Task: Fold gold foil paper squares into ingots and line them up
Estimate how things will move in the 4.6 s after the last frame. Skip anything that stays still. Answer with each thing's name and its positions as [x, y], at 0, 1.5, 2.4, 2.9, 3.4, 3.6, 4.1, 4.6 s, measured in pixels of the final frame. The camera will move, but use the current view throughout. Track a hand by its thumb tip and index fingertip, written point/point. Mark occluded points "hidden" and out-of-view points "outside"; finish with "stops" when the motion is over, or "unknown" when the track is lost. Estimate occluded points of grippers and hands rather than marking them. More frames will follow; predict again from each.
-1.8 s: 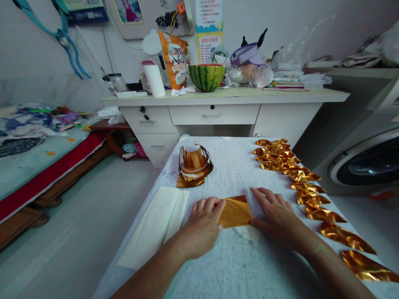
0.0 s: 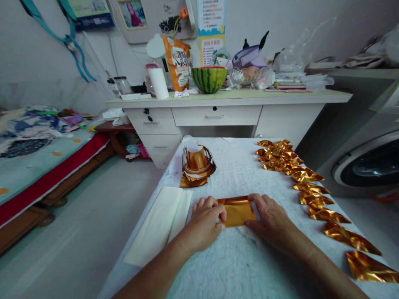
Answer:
left hand: [219, 225]/[224, 221] [235, 233]/[237, 226] [229, 218]/[232, 222] [226, 214]/[226, 217] [224, 211]/[222, 215] stops
right hand: [250, 219]/[248, 203] [251, 224]/[240, 220] [249, 213]/[245, 219] [250, 208]/[251, 215] [249, 208]/[252, 215] [248, 209]/[252, 215] [248, 209]/[252, 215] [249, 210]/[249, 213]

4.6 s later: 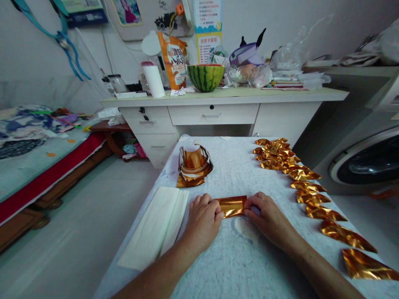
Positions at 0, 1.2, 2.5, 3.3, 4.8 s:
right hand: [247, 209]/[246, 212] [247, 211]/[247, 214] [249, 210]/[246, 205] [232, 208]/[239, 205] [256, 210]/[254, 201]

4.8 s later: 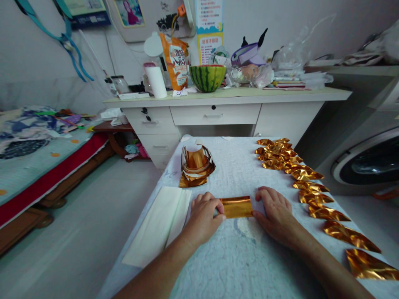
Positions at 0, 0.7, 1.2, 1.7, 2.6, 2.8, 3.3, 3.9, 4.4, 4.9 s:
left hand: [222, 215]/[222, 214] [229, 217]/[221, 215] [218, 214]/[219, 211] [212, 219]/[216, 201] [222, 213]/[222, 201] [223, 213]/[225, 202] [225, 214]/[225, 214] [224, 201]/[222, 201] [226, 202]/[226, 198] unknown
right hand: [258, 210]/[256, 201] [243, 212]/[239, 215] [244, 213]/[239, 215] [251, 208]/[249, 211] [248, 210]/[246, 199] [247, 210]/[246, 200] [249, 211]/[246, 206] [252, 201]/[252, 208] stops

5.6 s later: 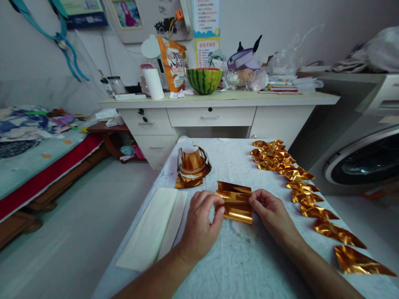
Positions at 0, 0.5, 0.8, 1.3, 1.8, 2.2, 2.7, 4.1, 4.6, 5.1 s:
gold foil paper sheet: [234, 203] [234, 203] [233, 208] [233, 213] [230, 211] [231, 210] [234, 201] [229, 211] stops
left hand: [219, 208]/[223, 205] [218, 206]/[216, 188] [221, 202]/[220, 195] [217, 206]/[214, 213] [214, 206]/[212, 212] [216, 202]/[215, 207] [217, 200]/[218, 202] [217, 217]/[221, 208] stops
right hand: [248, 198]/[251, 203] [248, 197]/[251, 205] [247, 200]/[251, 207] [245, 204]/[248, 207] [246, 208]/[243, 208] [247, 203]/[245, 195] [249, 200]/[246, 203] [244, 216]/[247, 215] stops

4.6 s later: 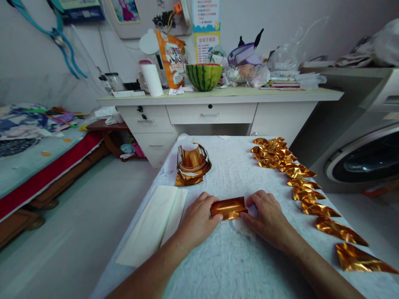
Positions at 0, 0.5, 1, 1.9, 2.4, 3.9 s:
gold foil paper sheet: [229, 208] [229, 210] [228, 205] [233, 202] [240, 196] [230, 197]
left hand: [218, 216]/[221, 205] [219, 216]/[222, 203] [221, 214]/[218, 213] [225, 207]/[226, 207] [228, 206]/[226, 202] [221, 215]/[224, 195]
right hand: [244, 212]/[246, 209] [243, 213]/[245, 210] [240, 208]/[242, 205] [240, 204]/[241, 206] [242, 202]/[241, 201] [239, 212]/[233, 209]

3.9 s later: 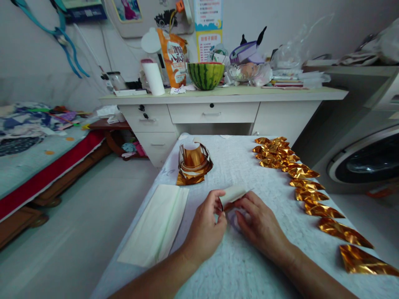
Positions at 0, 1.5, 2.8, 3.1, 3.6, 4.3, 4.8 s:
gold foil paper sheet: [232, 197] [232, 202] [234, 207] stops
left hand: [223, 214]/[226, 195] [225, 213]/[234, 214] [223, 211]/[226, 205] [224, 211]/[226, 204] [226, 211]/[228, 209] stops
right hand: [241, 212]/[235, 209] [252, 215]/[242, 212] [248, 209]/[249, 213] [248, 208]/[248, 212] [246, 206]/[247, 208] [249, 205]/[248, 201] [250, 205]/[248, 200]

